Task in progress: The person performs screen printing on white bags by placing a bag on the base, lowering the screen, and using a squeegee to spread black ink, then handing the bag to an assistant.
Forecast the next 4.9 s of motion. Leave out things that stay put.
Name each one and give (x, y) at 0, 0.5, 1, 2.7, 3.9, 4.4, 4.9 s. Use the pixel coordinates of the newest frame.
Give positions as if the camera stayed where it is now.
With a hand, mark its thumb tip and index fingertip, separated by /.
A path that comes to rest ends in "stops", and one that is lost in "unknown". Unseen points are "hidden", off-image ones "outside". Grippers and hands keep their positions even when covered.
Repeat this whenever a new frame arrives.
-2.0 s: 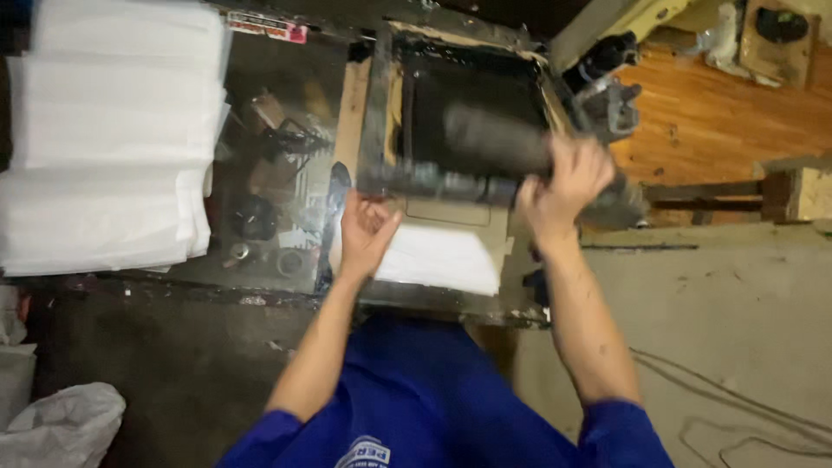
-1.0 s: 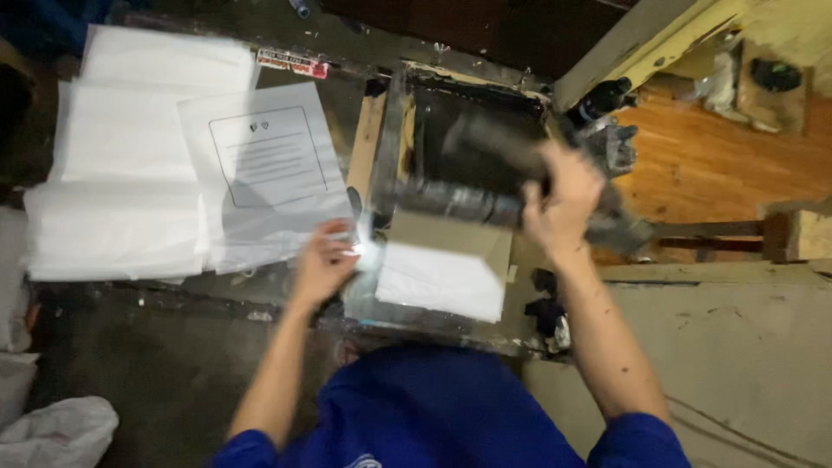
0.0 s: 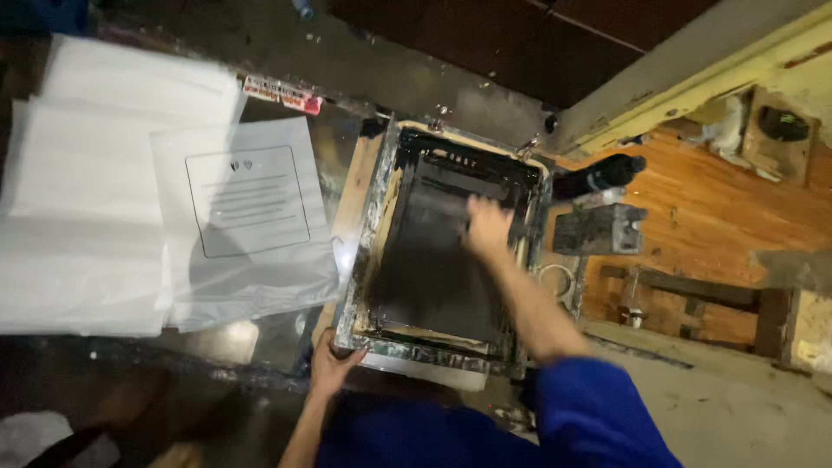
screen printing frame: (445, 250) (481, 253) (583, 140) (469, 246) hidden hidden hidden
ink-stained squeegee: (471, 205) (533, 276) (708, 127) (489, 313) hidden hidden hidden
white plastic bag: (422, 372) (422, 372) (388, 291) hidden hidden hidden hidden
white plastic bag: hidden hidden hidden hidden (465, 285) (470, 287) (452, 346)
left hand: (365, 345)/(349, 334) (391, 343)/(380, 317) (285, 313)/(286, 296) (375, 346)/(356, 326) (388, 295)/(362, 286) (396, 295)/(388, 301) (397, 308)/(370, 294)
right hand: (462, 232)/(472, 202) (549, 313)/(568, 289) (647, 131)/(713, 90) (496, 343)/(507, 311) unknown

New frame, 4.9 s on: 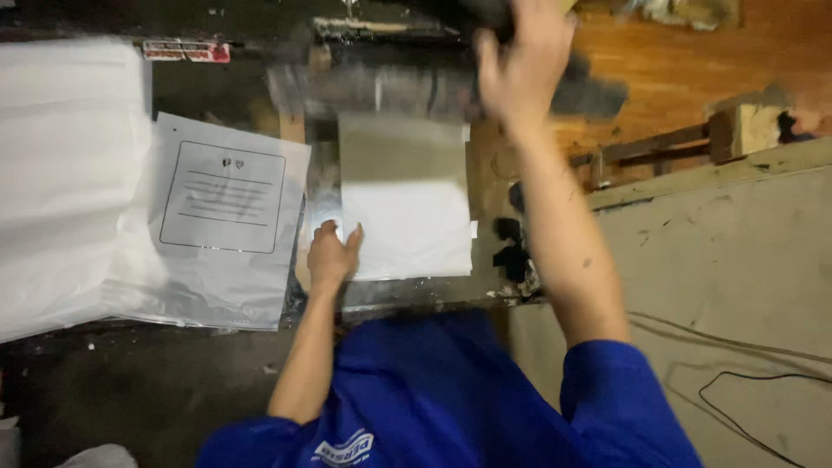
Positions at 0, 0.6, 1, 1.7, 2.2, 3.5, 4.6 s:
screen printing frame: hidden (397, 142) (398, 148) (421, 47) (435, 24) (396, 143) (430, 11)
ink-stained squeegee: hidden (410, 188) (400, 85) outside outside (410, 197) outside
white plastic bag: (406, 202) (406, 202) (406, 202) (404, 184) (263, 179) hidden hidden
white plastic bag: hidden hidden hidden hidden (412, 154) (412, 154) (245, 196)
left hand: (361, 230)/(333, 226) (337, 254)/(316, 254) (314, 246)/(316, 257) (365, 247)/(359, 245) (208, 273)/(192, 252) (320, 264)/(319, 272) (177, 280)/(175, 258)

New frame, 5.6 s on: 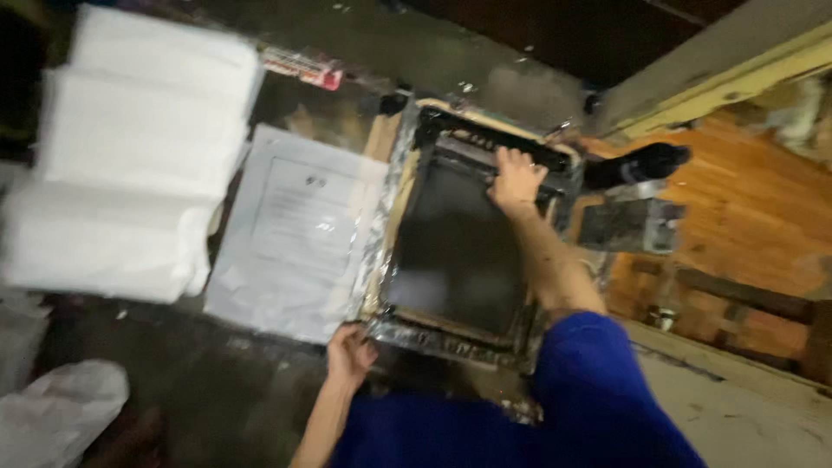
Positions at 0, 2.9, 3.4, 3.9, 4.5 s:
screen printing frame: (468, 237) hidden hidden (568, 139) (581, 194)
ink-stained squeegee: (497, 166) hidden hidden (702, 79) (685, 146)
bunch of white bags: hidden (107, 195) (113, 207) (74, 180) (198, 300)
left hand: (356, 323)/(360, 329) (89, 223)/(103, 242) (89, 225)/(86, 249) (23, 168)/outside (210, 385)/(199, 373)

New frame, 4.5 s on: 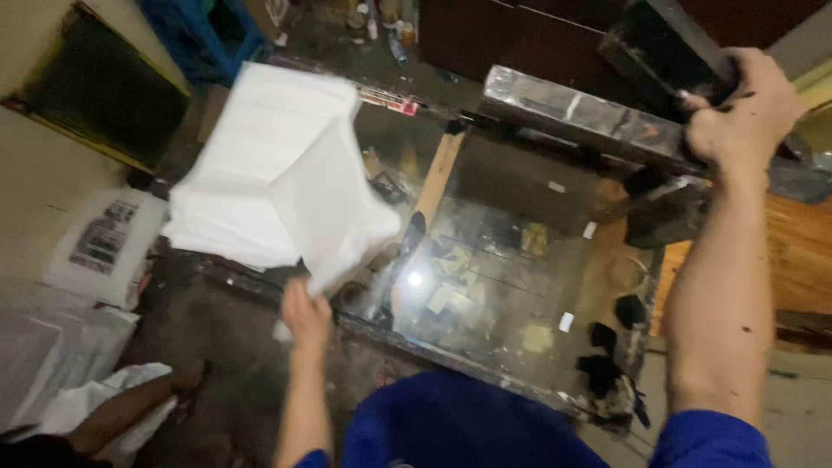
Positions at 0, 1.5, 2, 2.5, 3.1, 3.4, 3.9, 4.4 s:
screen printing frame: (618, 124) hidden hidden hidden (507, 223) (500, 207) (515, 202) (508, 212)
ink-stained squeegee: (689, 72) hidden hidden hidden (544, 147) (533, 217) (515, 291) (548, 165)
bunch of white bags: (331, 208) (511, 252) (512, 239) (481, 316) stops
left hand: (318, 300)/(313, 286) (501, 330)/(503, 324) (487, 319)/(465, 285) (453, 279)/(440, 272) (442, 310)/(429, 287) (434, 287)/(410, 257) (438, 286)/(416, 272) (439, 296)/(423, 285)

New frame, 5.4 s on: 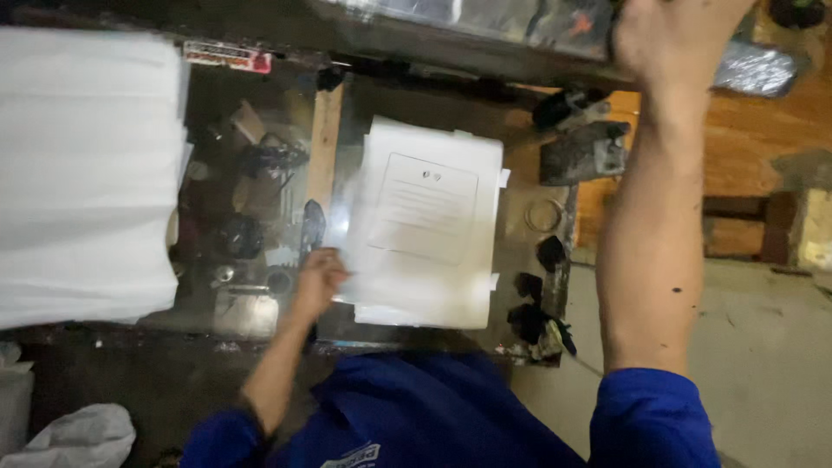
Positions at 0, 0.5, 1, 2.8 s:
screen printing frame: (420, 206) (427, 208) (426, 197) (486, 99)
ink-stained squeegee: (468, 168) (492, 204) (442, 284) (617, 61)
white plastic bag: (419, 221) (180, 247) (204, 247) hidden
white plastic bag: hidden outside outside (248, 242)
left hand: (346, 274)/(341, 267) (282, 303)/(266, 281) (359, 312)/(333, 303) (169, 279)/(142, 257)

